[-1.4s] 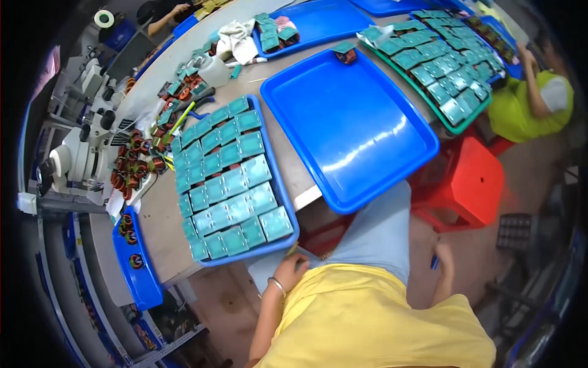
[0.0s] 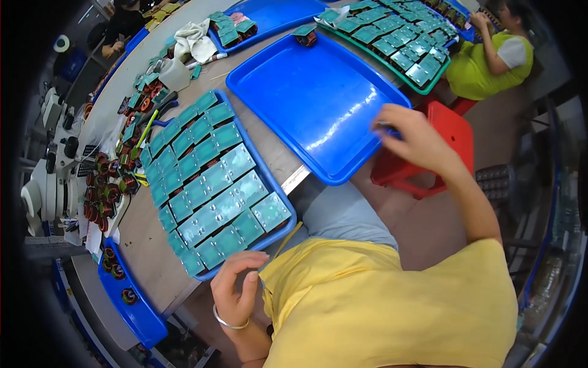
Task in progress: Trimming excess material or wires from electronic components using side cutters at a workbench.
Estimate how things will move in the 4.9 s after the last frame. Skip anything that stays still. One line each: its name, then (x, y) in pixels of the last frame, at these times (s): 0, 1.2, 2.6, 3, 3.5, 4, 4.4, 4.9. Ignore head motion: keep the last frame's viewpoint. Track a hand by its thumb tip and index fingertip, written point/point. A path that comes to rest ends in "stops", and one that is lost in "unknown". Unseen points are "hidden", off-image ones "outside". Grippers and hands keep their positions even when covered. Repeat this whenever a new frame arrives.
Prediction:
blue-handled side cutters: (386, 128) (265, 65) hidden (415, 157) (357, 133) (339, 128) (355, 140) (346, 172)
green board with copper coil: (271, 212) (271, 212) (246, 198) (271, 176) (294, 178) (287, 186) (282, 166) (275, 175)
left hand: (256, 272)/(258, 264) (212, 258)/(215, 256) (269, 218)/(238, 180) (258, 202)/(273, 152) (266, 209)/(285, 171) (255, 201)/(296, 173) (303, 208)/(264, 158) (293, 200)/(263, 147)
right hand: (383, 136)/(378, 128) (268, 72)/(270, 69) (377, 213)/(376, 211) (401, 159)/(397, 152) (320, 213)/(331, 144) (317, 192)/(320, 144) (298, 194)/(324, 129) (339, 198)/(344, 148)

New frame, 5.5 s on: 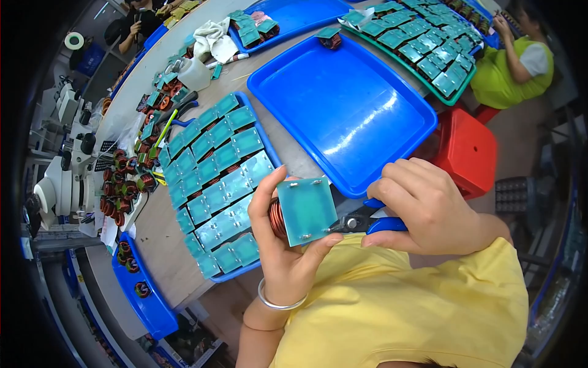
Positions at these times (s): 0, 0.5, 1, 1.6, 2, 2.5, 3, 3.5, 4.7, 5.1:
blue-handled side cutters: (369, 221) (383, 221) (385, 216) (372, 219) (369, 224) (389, 247) (391, 233) hidden (390, 229) (390, 231)
green board with copper coil: (306, 211) (330, 209) (345, 201) (333, 202) (335, 208) (368, 235) (364, 234) (369, 234) stops
left hand: (349, 237)/(272, 172) (361, 236)/(305, 167) (363, 226)/(331, 164) (351, 226)/(307, 165) (357, 233)/(310, 171) (373, 247)/(361, 223) (364, 238)/(361, 221) (370, 250)/(365, 219) (374, 253)/(368, 217) (373, 255)/(368, 220)
right hand: (365, 242)/(382, 197) (372, 247)/(388, 199) (375, 238)/(390, 200) (364, 241)/(378, 197) (363, 247)/(377, 205) (382, 256)/(386, 247) (387, 239)/(394, 234) unknown

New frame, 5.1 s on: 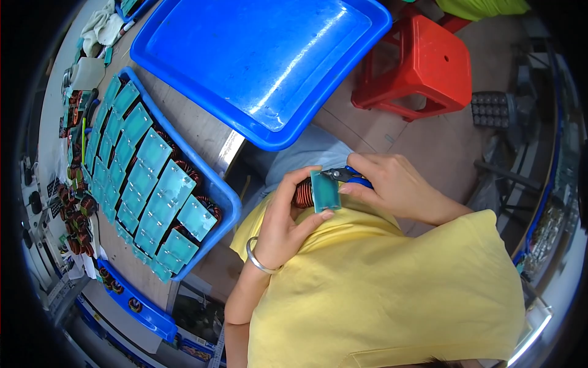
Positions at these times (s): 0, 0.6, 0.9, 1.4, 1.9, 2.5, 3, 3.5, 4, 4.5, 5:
blue-handled side cutters: (347, 176) (320, 173) (259, 89) outside outside (192, 165) (174, 158) (218, 182) (273, 199) (296, 226) (348, 214)
green board with copper coil: (322, 191) (294, 203) (240, 158) outside outside outside outside outside outside hidden hidden
green board with copper coil: (197, 218) (197, 218) (197, 218) (197, 218) (192, 227) (189, 240) (180, 244) (179, 229) (182, 233) (220, 244) (284, 220)
left hand: (330, 213)/(314, 168) (254, 222)/(306, 185) (255, 243)/(225, 176) (226, 233)/(189, 213) (217, 241)/(167, 222) (172, 280)/(190, 174) (178, 267)/(192, 187) (225, 273)/(174, 178) (216, 277)/(179, 180) (282, 260)/(199, 197) (330, 235)/(278, 184)
right hand: (345, 191)/(358, 171) (315, 230)/(300, 177) (267, 191)/(233, 125) outside (185, 4)/outside (215, 262)/(189, 183) (204, 266)/(169, 184) (217, 260)/(168, 189) (278, 236)/(261, 172) (313, 247)/(304, 194) (355, 235)/(360, 188)

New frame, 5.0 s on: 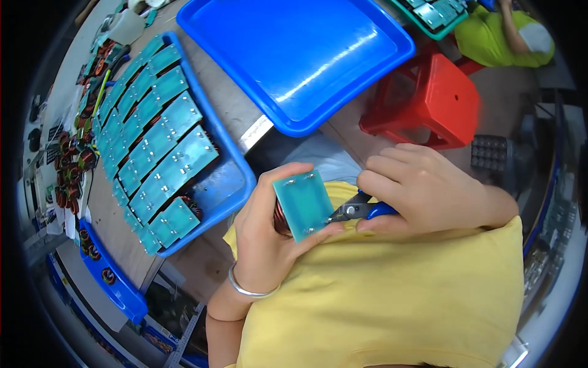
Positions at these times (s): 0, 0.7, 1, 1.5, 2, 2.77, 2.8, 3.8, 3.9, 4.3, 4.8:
blue-handled side cutters: (361, 210) (317, 166) (324, 178) (326, 184) (321, 179) (320, 168) (320, 169) (317, 167) (316, 165) (311, 165) (311, 167)
green board with copper coil: (303, 204) (293, 165) (296, 170) (303, 172) (297, 171) (291, 175) (291, 175) (292, 171) (292, 171) (293, 174) (294, 177)
left hand: (342, 227)/(304, 169) (301, 174)/(294, 177) (305, 182)/(299, 165) (315, 190)/(307, 159) (307, 185)/(301, 165) (299, 189)/(297, 166) (299, 190)/(297, 166) (298, 184)/(297, 169) (298, 184)/(298, 170) (301, 190)/(297, 164) (302, 194)/(297, 167)
right hand: (365, 231)/(375, 187) (316, 174)/(329, 175) (324, 191)/(326, 170) (327, 197)/(336, 174) (321, 189)/(330, 176) (319, 179)/(331, 164) (318, 179)/(331, 164) (314, 176)/(325, 166) (312, 174)/(323, 165) (308, 176)/(321, 162) (310, 178)/(322, 164)

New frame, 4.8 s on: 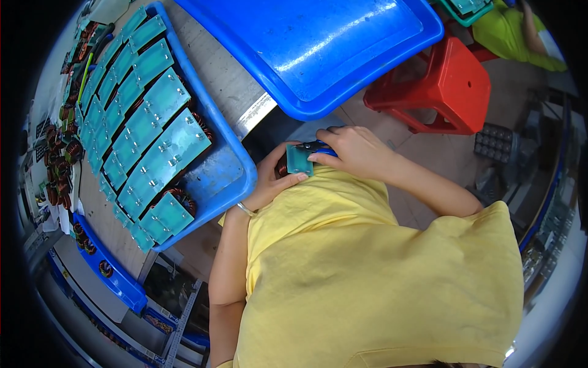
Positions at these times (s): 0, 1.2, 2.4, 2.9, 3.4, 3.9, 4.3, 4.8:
blue-handled side cutters: (317, 148) (392, 137) outside (280, 118) (248, 75) (395, 70) (397, 193) (378, 181)
green board with copper coil: (299, 160) (337, 163) outside outside outside outside outside hidden
green board with copper coil: (188, 133) (188, 133) (183, 205) (171, 227) (152, 236) (161, 206) (302, 203) (329, 212)
left hand: (306, 178)/(301, 147) (304, 244)/(292, 171) (194, 250)/(176, 149) (193, 266)/(183, 162) (169, 313)/(183, 145) (152, 285)/(188, 131) (327, 259)/(328, 162) (356, 238)/(335, 175)
right hand: (315, 161)/(329, 145) (360, 198)/(369, 146) (190, 102)/(201, 18) (241, 284)/(187, 158) (225, 265)/(168, 141) (323, 269)/(307, 58) (387, 230)/(381, 163) (372, 206)/(385, 160)

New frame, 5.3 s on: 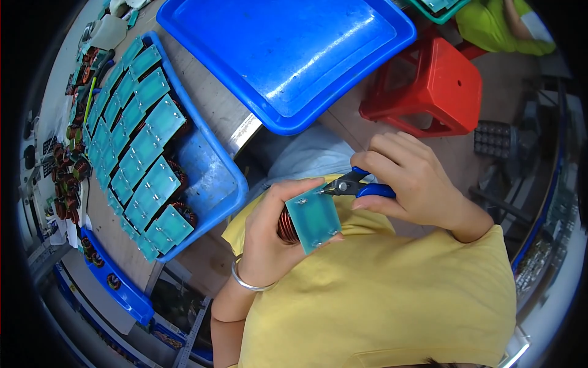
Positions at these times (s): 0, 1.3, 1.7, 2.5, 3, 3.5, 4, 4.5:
blue-handled side cutters: (356, 187) (303, 152) (306, 156) (305, 155) (301, 163) (307, 169) stops
green board with copper coil: (313, 218) (285, 167) (289, 172) (287, 168) (270, 162) (273, 165) (277, 165) (279, 164)
left hand: (341, 237)/(317, 183) (292, 176)/(286, 155) (302, 188)/(289, 152) (294, 176)/(292, 164) (285, 170)/(278, 160) (294, 178)/(279, 152) (291, 175)/(279, 156) (292, 176)/(281, 151)
right hand: (353, 210)/(363, 164) (302, 164)/(309, 148) (307, 170)/(313, 148) (299, 164)/(312, 155) (303, 173)/(310, 155) (308, 181)/(315, 159) (308, 181)/(315, 162) (304, 182)/(310, 159)

